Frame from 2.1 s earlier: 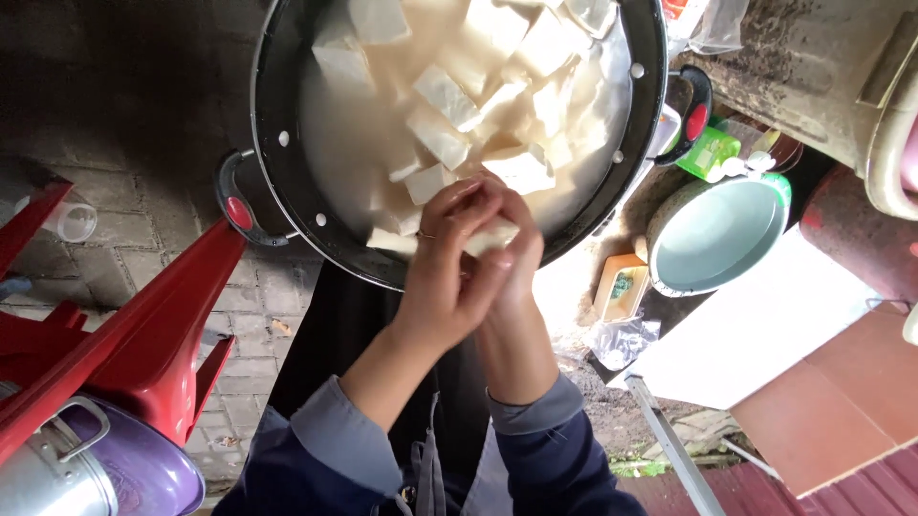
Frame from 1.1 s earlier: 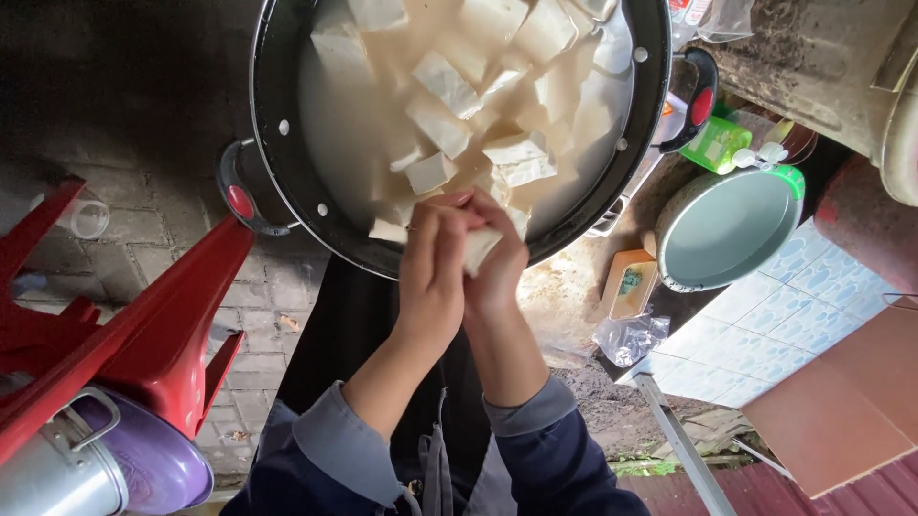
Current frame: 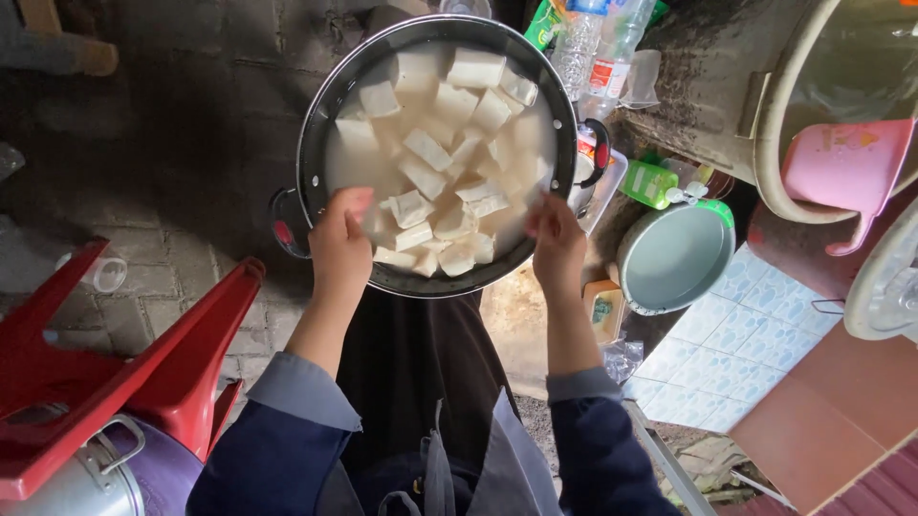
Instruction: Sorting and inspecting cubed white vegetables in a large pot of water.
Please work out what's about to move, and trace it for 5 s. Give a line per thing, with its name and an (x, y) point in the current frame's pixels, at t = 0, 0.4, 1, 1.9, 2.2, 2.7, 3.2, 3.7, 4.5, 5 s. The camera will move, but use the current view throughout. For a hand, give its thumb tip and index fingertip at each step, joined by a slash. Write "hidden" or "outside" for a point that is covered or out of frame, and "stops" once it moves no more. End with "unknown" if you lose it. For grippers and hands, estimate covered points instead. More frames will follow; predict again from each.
small white vegetable chunk: (519, 89) (503, 85) (498, 164) (519, 286) (529, 305) (460, 285) hidden hidden hidden hidden
left hand: (354, 213)/(370, 195) (365, 190)/(374, 176) (435, 202)/(431, 178) (501, 264)/(522, 242) (518, 303)/(522, 261) (450, 252)/(459, 263) (354, 207)/(337, 171) (397, 194)/(372, 192) (384, 205)/(357, 203) (388, 210)/(356, 202)
right hand: (547, 218)/(544, 195) (486, 85)/(515, 80) (509, 145)/(490, 164) (512, 244)/(501, 275) (513, 252)/(508, 285) (451, 262)/(454, 285) (530, 196)/(530, 185) (508, 194)/(495, 200) (480, 217)/(478, 217) (475, 208)/(493, 211)

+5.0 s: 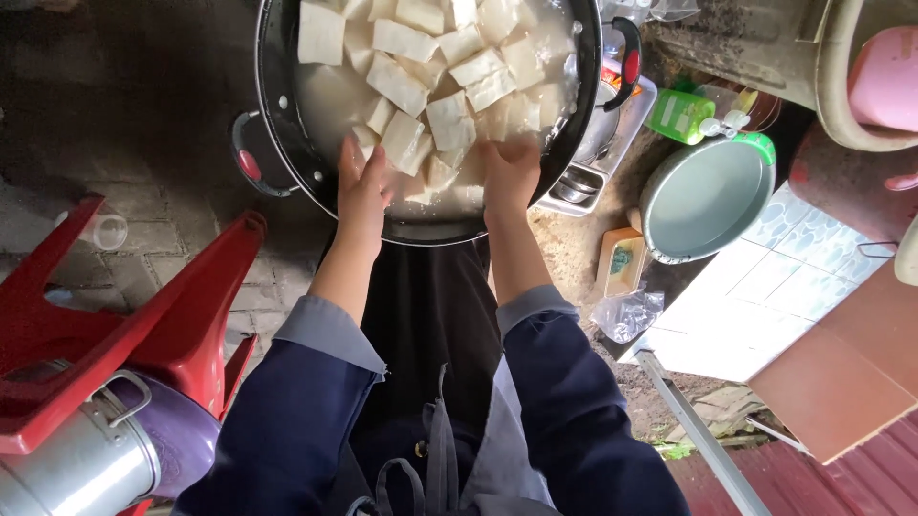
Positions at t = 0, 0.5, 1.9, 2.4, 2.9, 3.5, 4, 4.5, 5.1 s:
half-round white vegetable chunk: hidden hidden (444, 206) (434, 225) (457, 244) (469, 273) (482, 289) (490, 290) (499, 296)
left hand: (378, 140)/(345, 136) (372, 167)/(350, 148) (406, 159)/(454, 173) (407, 191)/(450, 205) (455, 240)/(480, 224) (466, 253)/(491, 257) (475, 284)/(506, 277) (484, 269)/(515, 277) (508, 294)/(525, 294)
right hand: (481, 139)/(501, 143) (490, 102)/(506, 115) (446, 187)/(435, 185) (452, 209)/(437, 204) (476, 211)/(461, 214) (491, 228)/(479, 232) (502, 239)/(479, 240) (503, 228)/(480, 220) (520, 242)/(496, 223)

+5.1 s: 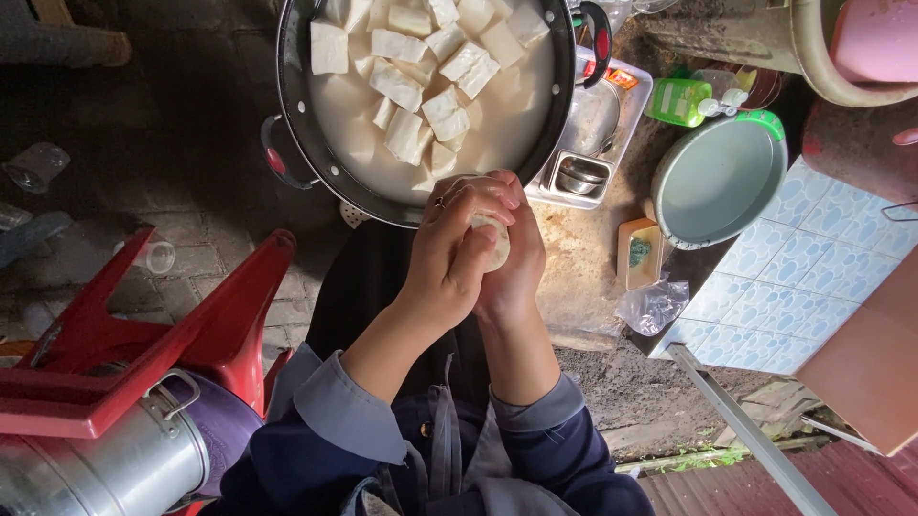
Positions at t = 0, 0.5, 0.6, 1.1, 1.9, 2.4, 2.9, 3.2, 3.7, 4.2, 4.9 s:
half-round white vegetable chunk: (492, 242) (488, 242) (489, 242) (508, 228) (563, 213) (533, 227) (530, 233) (528, 238) (508, 222) (509, 158) hidden
left hand: (490, 222)/(508, 226) (474, 211)/(507, 220) (475, 211)/(508, 219) (455, 176)/(470, 155) (544, 192)/(545, 166) (548, 232)/(554, 211) (547, 240)/(549, 217) (546, 243)/(549, 227) (499, 198)/(499, 179) (438, 167)/(441, 163) (419, 115)/(359, 104)
right hand: (512, 202)/(488, 185) (513, 197)/(502, 191) (511, 198)/(497, 189) (515, 194)/(505, 183) (578, 201)/(580, 188) (556, 203)/(545, 196) (556, 204)/(537, 204) (553, 215)/(533, 214) (530, 200)/(518, 195) (528, 164)/(533, 155) (464, 134)/(505, 121)

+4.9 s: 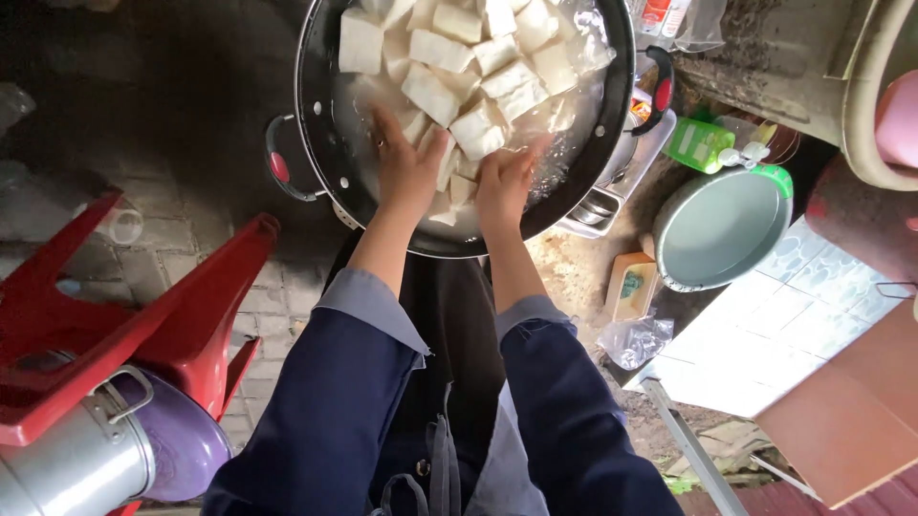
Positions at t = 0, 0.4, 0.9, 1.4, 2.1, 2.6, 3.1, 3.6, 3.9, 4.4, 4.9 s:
blemished white vegetable chunk: hidden hidden hidden (509, 92) (497, 89) (490, 165) (495, 228) (475, 259) (459, 259) (452, 242) (476, 257)
left hand: (445, 131)/(380, 107) (445, 143)/(389, 121) (381, 91)/(411, 109) (411, 139)/(441, 141) (389, 158)/(374, 104) (502, 160)/(483, 121) (466, 202)/(508, 202) (476, 228)/(489, 251) (464, 216)/(468, 248) (442, 193)/(459, 206) (482, 259)/(466, 255)
right hand: (488, 157)/(533, 148) (532, 155)/(519, 154) (514, 131)/(508, 140) (538, 149)/(511, 139) (478, 112)/(521, 77) (550, 166)/(516, 151) (501, 267)/(502, 223) (512, 266)/(507, 265) (488, 271)/(488, 266) (486, 241)/(472, 239) (512, 245)/(488, 261)

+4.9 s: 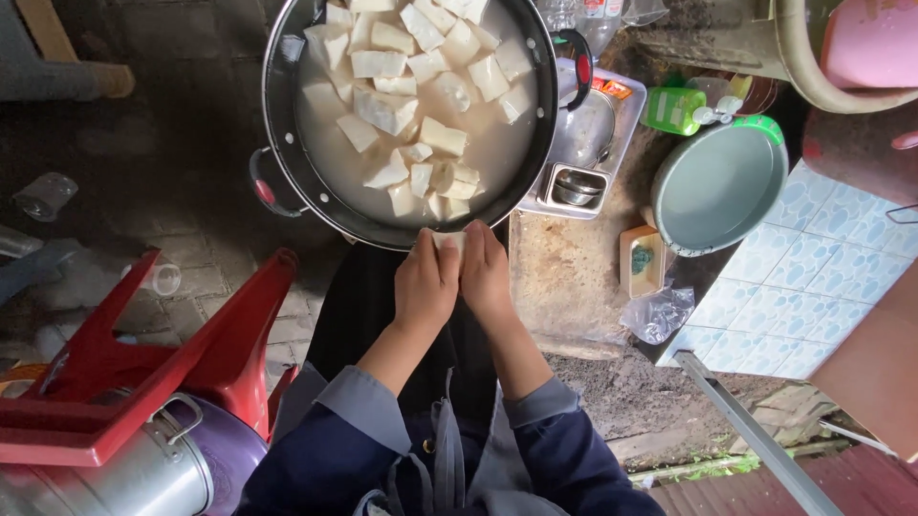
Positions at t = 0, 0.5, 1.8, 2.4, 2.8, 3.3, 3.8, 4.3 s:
blemished white vegetable chunk: (448, 242) (472, 252) hidden hidden hidden hidden hidden hidden
white vegetable cube: hidden hidden hidden (424, 184) (428, 216) (439, 224) (437, 219) (456, 223)
left hand: (450, 242)/(438, 242) (484, 258)/(457, 243) (369, 191)/(382, 199) (394, 160)/(412, 152) (412, 173)/(444, 188) (439, 186)/(464, 195) (431, 178)/(457, 190) (441, 182)/(467, 190)
right hand: (478, 226)/(461, 244) (487, 221)/(465, 246) (397, 138)/(418, 107) (400, 182)/(419, 158) (409, 234)/(427, 199) (449, 216)/(457, 208) (447, 232)/(449, 209) (483, 191)/(480, 196)

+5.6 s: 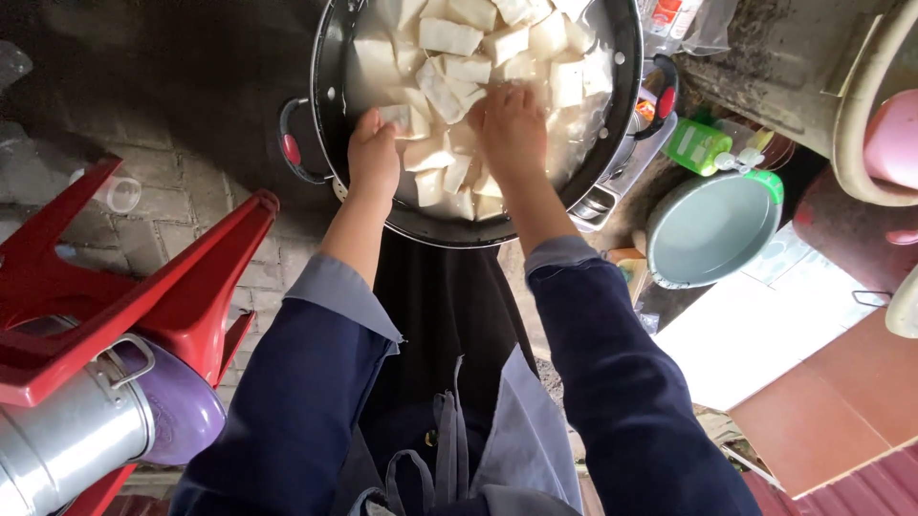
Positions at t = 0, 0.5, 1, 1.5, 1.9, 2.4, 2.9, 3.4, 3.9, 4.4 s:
white vegetable cube: hidden (535, 145) (494, 189) (453, 167) hidden hidden hidden hidden hidden hidden
large oblong white vegetable chunk: (442, 92) (442, 92) (442, 92) (442, 92) (438, 79) (448, 97) (424, 128) (406, 140) (415, 92) (414, 100)
left hand: (388, 123)/(375, 109) (496, 169)/(476, 122) (508, 196)/(507, 149) (463, 186)/(441, 152) (424, 172)/(421, 150) (417, 124)/(420, 112) (394, 85)/(442, 77) (432, 147)/(401, 124) (410, 127)/(386, 88) (404, 134)/(388, 102)
right hand: (490, 104)/(508, 90) (544, 150)/(553, 130) (517, 197)/(520, 193) (667, 122)/(752, 84) (435, 79)/(439, 57) (463, 119)/(462, 123) (504, 166)/(510, 174) (580, 118)/(642, 56) (475, 100)/(470, 109) (480, 95)/(482, 101)

